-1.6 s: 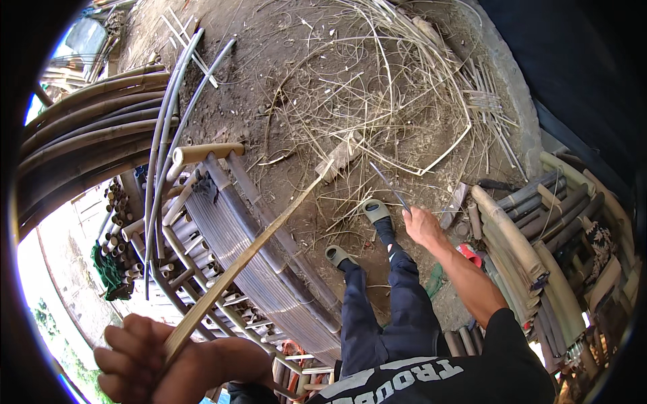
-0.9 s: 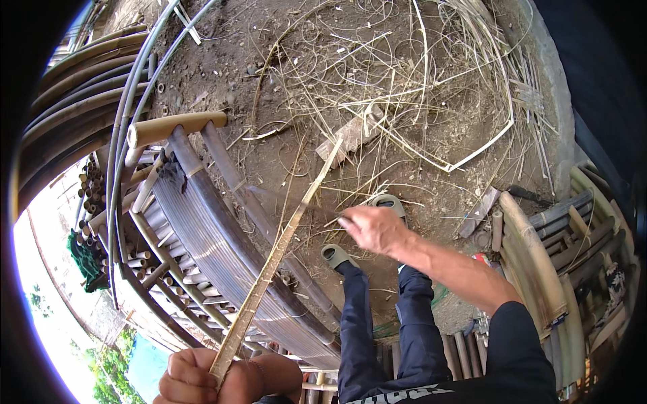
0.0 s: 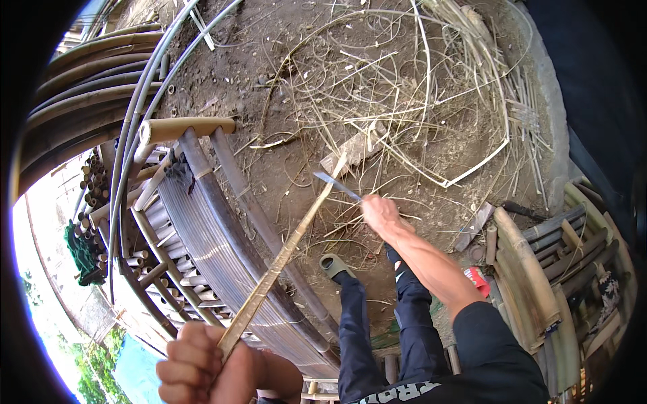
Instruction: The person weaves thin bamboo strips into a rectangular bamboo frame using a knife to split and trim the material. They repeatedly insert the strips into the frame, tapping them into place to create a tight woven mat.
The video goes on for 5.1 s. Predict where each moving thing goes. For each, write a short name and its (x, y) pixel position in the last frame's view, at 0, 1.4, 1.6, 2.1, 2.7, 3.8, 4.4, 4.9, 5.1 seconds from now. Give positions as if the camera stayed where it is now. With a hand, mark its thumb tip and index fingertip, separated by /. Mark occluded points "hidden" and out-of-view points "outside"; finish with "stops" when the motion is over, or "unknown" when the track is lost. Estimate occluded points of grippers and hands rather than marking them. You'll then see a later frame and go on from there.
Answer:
long thin bamboo strip: (275, 268) outside hidden outside outside outside outside outside outside
machete knife: (349, 192) outside hidden hidden outside outside hidden hidden hidden
left hand: outside/(203, 398) outside outside outside outside outside outside outside outside
right hand: (355, 209)/(359, 210) outside outside unknown

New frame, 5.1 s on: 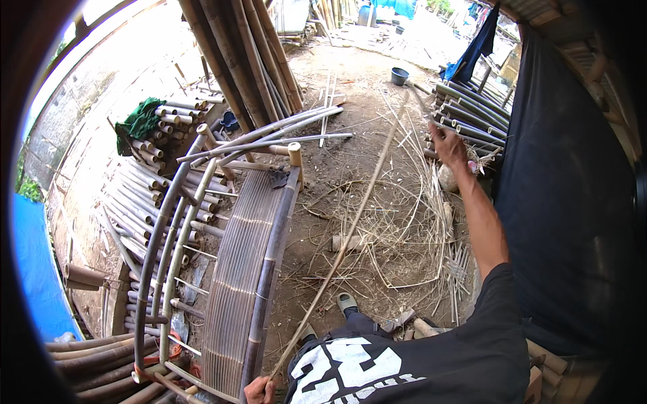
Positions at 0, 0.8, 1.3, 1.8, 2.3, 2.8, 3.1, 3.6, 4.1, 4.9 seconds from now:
long thin bamboo strip: (352, 230) (290, 224) (314, 228) (326, 228) (330, 232) (330, 228) (307, 212) (323, 226) (343, 238) (308, 249)
machete knife: (427, 113) (289, 264) (324, 189) (365, 184) (340, 191) (437, 88) (303, 236) (336, 195) (363, 157) (382, 134)
left hand: (274, 378)/(276, 377) (285, 291)/(288, 275) (295, 323)/(302, 308) (288, 357)/(293, 343) (282, 369)/(289, 357) (274, 383)/(283, 373) (285, 291)/(295, 273) (297, 325)/(305, 305) (286, 378)/(293, 362) (282, 346)/(292, 336)
right hand: (431, 125)/(436, 142) (300, 275)/(318, 261) (334, 213)/(348, 217) (359, 197)/(366, 200) (363, 192)/(373, 189) (439, 106)/(445, 123) (323, 242)/(339, 231) (345, 212)/(364, 210) (380, 172)/(395, 174) (398, 157)/(408, 168)

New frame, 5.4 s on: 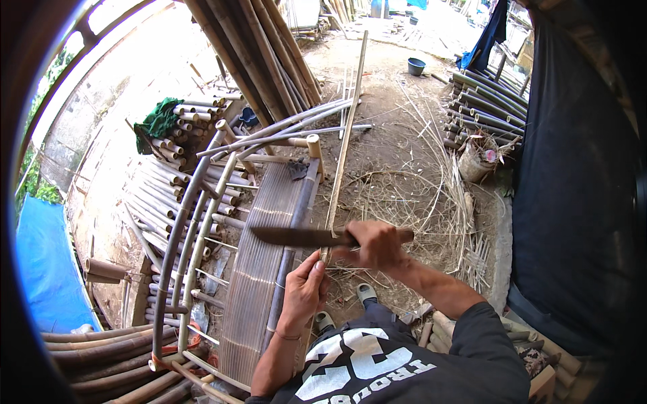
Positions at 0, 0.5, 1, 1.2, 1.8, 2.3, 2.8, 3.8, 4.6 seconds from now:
long thin bamboo strip: (333, 207) (330, 214) (342, 219) (344, 221) (370, 224) (383, 229) (323, 205) (187, 218) (302, 231)
machete knife: (321, 238) (324, 231) (353, 170) (355, 169) (413, 97) (434, 120) (320, 219) (335, 212) (325, 141)
left hand: (324, 266)/(332, 258) (318, 290)/(322, 276) (314, 334)/(319, 317) (309, 350)/(315, 336) (292, 390)/(298, 377) (296, 380)/(303, 371) (317, 266)/(321, 256) (197, 216)/(206, 207) (296, 298)/(305, 286)
right hand: (340, 241)/(361, 230) (337, 249)/(358, 240) (366, 193)/(383, 192) (371, 194)/(386, 191) (424, 117)/(434, 125) (412, 129)/(411, 141) (336, 227)/(358, 215) (327, 231)/(328, 240) (317, 172)/(324, 180)

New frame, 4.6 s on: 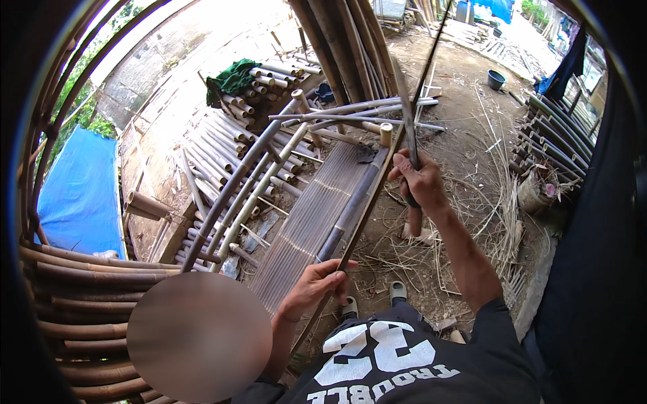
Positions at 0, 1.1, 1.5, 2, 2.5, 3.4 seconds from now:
long thin bamboo strip: (368, 210) (392, 197) (394, 190) (396, 189) (397, 178) (396, 183)
machete knife: (409, 131) (418, 152) (423, 158) (405, 183) (399, 193) (376, 221)
left hand: (344, 273)/(354, 264) (349, 316)/(353, 300) (330, 327)/(334, 315) (349, 292)/(353, 271) (352, 287)/(359, 268) (351, 267)/(368, 254)
right hand: (396, 158)/(400, 168) (428, 174)/(445, 183) (440, 178)/(451, 180) (419, 206)/(436, 207) (418, 210)/(434, 209) (381, 249)/(405, 239)

